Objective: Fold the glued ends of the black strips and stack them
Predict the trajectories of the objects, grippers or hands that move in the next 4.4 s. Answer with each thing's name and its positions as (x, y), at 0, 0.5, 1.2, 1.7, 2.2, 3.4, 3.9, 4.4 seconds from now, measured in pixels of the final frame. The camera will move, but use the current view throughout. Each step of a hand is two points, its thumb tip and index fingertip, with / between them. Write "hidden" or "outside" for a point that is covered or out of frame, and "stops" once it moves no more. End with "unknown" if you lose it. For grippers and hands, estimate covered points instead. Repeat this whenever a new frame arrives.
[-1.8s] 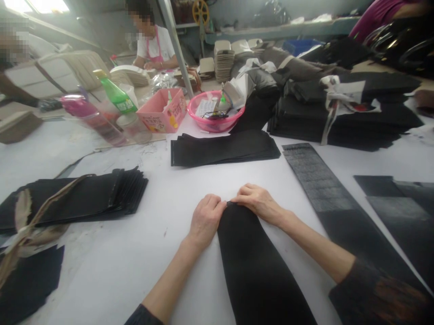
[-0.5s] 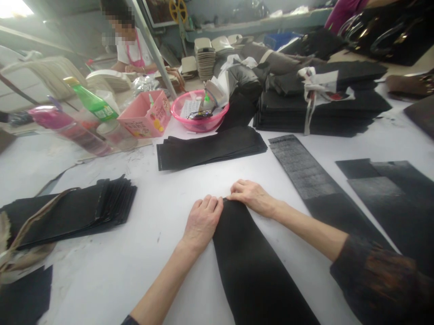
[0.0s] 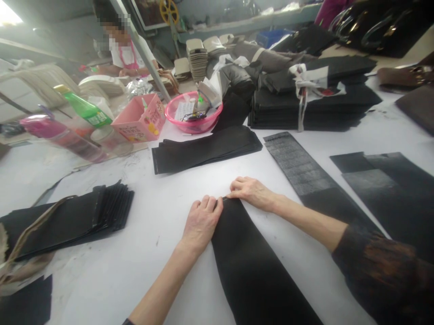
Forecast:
black strip with folded end: (254, 266) (254, 266) (255, 267) (256, 272) stops
left hand: (215, 210)/(222, 199) (216, 210)/(225, 197) (217, 210)/(228, 197) (216, 210)/(224, 198) (202, 211)/(208, 206) (201, 214)/(208, 206) (200, 215)/(208, 206) (197, 217)/(205, 208)
right hand: (232, 197)/(228, 198) (234, 196)/(231, 197) (238, 196)/(231, 196) (228, 200)/(224, 195) (224, 202)/(213, 203) (223, 203)/(212, 203) (224, 203)/(214, 202) (228, 202)/(224, 200)

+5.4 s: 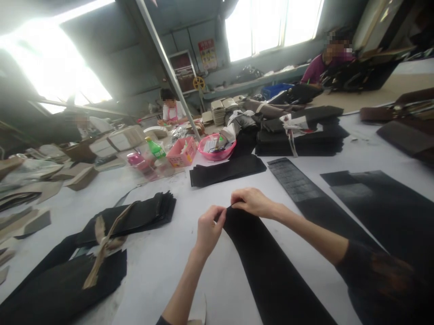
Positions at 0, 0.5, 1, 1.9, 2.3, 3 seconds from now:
black strip with folded end: (273, 275) (277, 295) (285, 302) (269, 300) (276, 309) (271, 309)
left hand: (226, 211)/(228, 214) (217, 228)/(219, 230) (212, 235)/(210, 227) (198, 251)/(192, 269) (199, 255)/(197, 272) (191, 273)/(198, 288)
right hand: (235, 206)/(233, 207) (230, 215)/(230, 221) (228, 224)/(229, 230) (243, 212)/(236, 209) (203, 234)/(206, 239) (207, 230)/(210, 235)

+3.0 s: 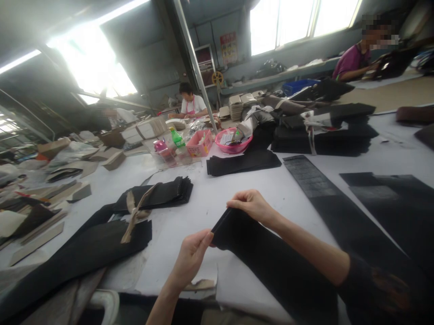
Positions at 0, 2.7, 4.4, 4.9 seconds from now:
black strip with folded end: (279, 271) (241, 162) stops
straight black strip with glued end: (349, 235) (349, 235) (388, 251) (340, 244)
left hand: (213, 234)/(217, 247) (213, 171)/(210, 168) (344, 222)/(333, 202) (343, 222)/(333, 202)
right hand: (228, 203)/(229, 209) (322, 217)/(315, 219) outside/(430, 256) unknown

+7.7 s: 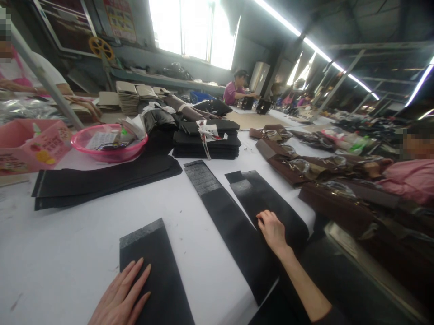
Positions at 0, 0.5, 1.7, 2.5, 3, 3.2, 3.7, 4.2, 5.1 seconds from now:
curved black strip: hidden hidden hidden hidden (257, 261) (255, 262) (246, 254) (243, 253) (241, 251)
black strip with glossy patch: (271, 209) (270, 215) (245, 243) (258, 249) (264, 251) (264, 252) (280, 236) (274, 226) (271, 227)
left hand: (147, 295)/(151, 267) (147, 296)/(151, 268) (145, 291)/(150, 266) (179, 263)/(182, 248) (214, 219)/(215, 220) (208, 217)/(210, 219) (196, 215)/(194, 218) (191, 232)/(191, 235) (189, 236)/(190, 237)
right hand: (260, 219)/(258, 219) (263, 211)/(268, 206) (229, 219)/(232, 215) (251, 228)/(258, 231) (254, 228)/(257, 230) (255, 230)/(260, 233) (275, 213)/(276, 212) (266, 203)/(269, 204) (264, 206)/(270, 206)

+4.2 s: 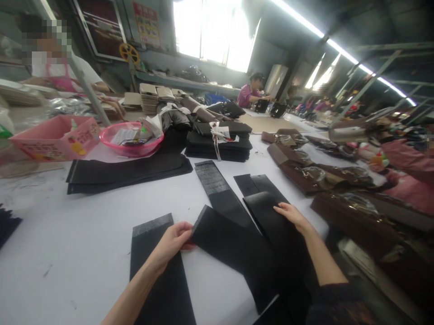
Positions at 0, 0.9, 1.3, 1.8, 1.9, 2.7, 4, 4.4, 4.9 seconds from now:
curved black strip: (248, 257) (245, 256) (245, 255) (246, 256) (243, 255) (247, 260) (149, 303) (149, 291) (153, 277)
black strip with glossy patch: (281, 235) (278, 236) (279, 233) (286, 213) (276, 214) (277, 209) stops
left hand: (197, 230)/(197, 233) (196, 234)/(196, 235) (195, 235)/(196, 235) (195, 236)/(196, 236) (194, 235)/(195, 235) (175, 243)/(197, 236) (130, 312)/(146, 304) (126, 255)/(128, 261) (134, 242)/(130, 258)
right hand: (274, 209)/(278, 212) (272, 213)/(278, 213) (273, 215)/(282, 216) (276, 187)/(283, 186) (264, 187)/(270, 185) (236, 223)/(234, 222) (161, 227)/(170, 234) (160, 223)/(168, 231) (169, 219)/(172, 227)

